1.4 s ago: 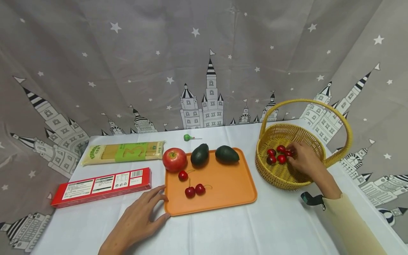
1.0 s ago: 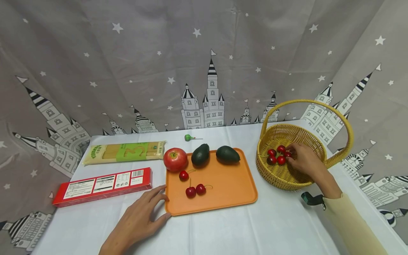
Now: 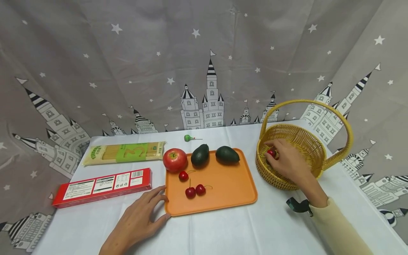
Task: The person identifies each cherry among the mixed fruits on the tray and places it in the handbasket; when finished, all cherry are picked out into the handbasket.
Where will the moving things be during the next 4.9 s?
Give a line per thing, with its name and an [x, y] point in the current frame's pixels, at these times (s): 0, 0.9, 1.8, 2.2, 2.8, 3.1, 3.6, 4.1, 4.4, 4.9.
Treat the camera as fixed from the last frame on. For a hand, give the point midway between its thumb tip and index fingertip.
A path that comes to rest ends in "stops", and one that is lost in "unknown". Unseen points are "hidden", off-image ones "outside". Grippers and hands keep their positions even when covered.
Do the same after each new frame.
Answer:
red cherry: [200, 190] [200, 190] [200, 190] [200, 190] [202, 191] [207, 186] [222, 174] [242, 162] [252, 155] [267, 149]
right hand: [258, 150] [227, 162] [199, 185] [193, 190] [193, 193] [198, 188] [212, 177] [231, 164] [242, 157] [258, 150]

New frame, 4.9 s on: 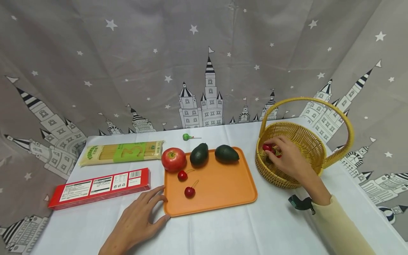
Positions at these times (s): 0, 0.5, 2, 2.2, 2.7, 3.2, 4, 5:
right hand: [258, 149] [266, 147] [265, 148] [262, 148] [243, 153] [221, 163] [191, 183] [180, 195]

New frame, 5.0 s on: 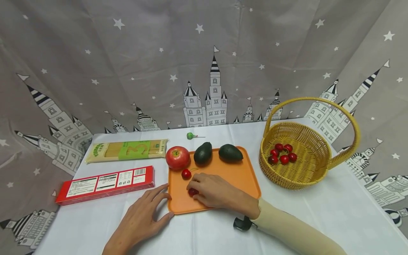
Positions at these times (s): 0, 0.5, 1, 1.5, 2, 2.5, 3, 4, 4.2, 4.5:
red cherry: [193, 192] [199, 185] [221, 167] [240, 158] [258, 153] [273, 151] [280, 150] stops
right hand: [184, 194] [191, 186] [212, 171] [230, 160] [249, 154] [263, 153] [272, 152] stops

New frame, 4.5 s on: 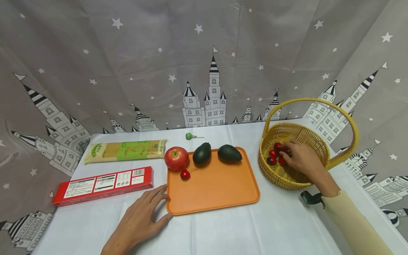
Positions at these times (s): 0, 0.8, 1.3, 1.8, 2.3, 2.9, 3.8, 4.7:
red cherry: [185, 175] [185, 175] [185, 175] [185, 175] [185, 175] [185, 175] [186, 180] [208, 169]
right hand: [272, 151] [250, 149] [228, 156] [207, 165] [189, 174] [179, 177] [178, 183] [200, 171]

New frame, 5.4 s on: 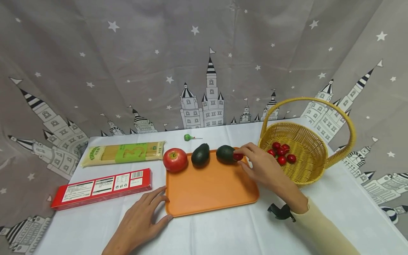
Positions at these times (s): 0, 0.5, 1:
red cherry: [238, 157] [256, 153] [271, 156]
right hand: [230, 158] [247, 156] [262, 157]

